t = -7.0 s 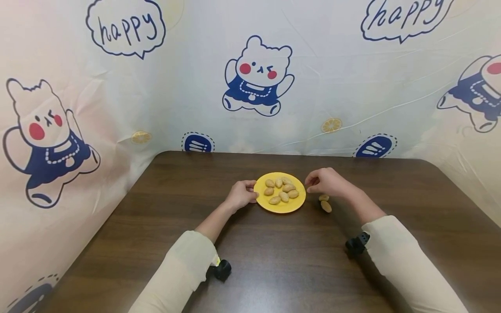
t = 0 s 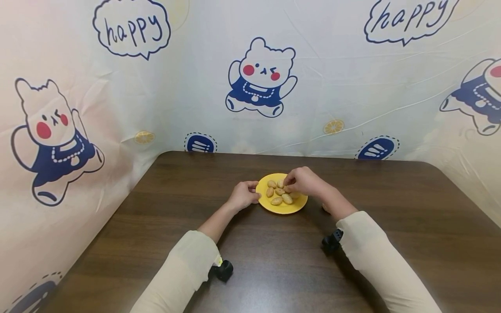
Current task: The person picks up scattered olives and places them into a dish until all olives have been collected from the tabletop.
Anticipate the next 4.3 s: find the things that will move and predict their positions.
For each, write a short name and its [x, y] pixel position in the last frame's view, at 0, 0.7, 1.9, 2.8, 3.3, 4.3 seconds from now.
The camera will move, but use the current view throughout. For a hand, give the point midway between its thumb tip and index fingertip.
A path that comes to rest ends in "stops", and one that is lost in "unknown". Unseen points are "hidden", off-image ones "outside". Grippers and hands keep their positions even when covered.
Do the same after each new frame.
tan olive: [327, 208] [327, 208] [327, 208] [327, 208] [323, 205] [312, 200]
right hand: [278, 189] [296, 192] [320, 208] [320, 209] [315, 206] [303, 202]

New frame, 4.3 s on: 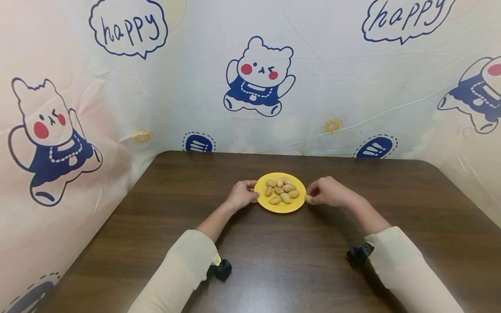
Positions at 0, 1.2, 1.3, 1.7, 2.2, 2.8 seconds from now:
tan olive: [310, 199] [295, 198] [294, 198] [292, 198] [287, 198] hidden
right hand: [301, 201] [288, 198] [288, 198] [285, 198] [280, 198] unknown

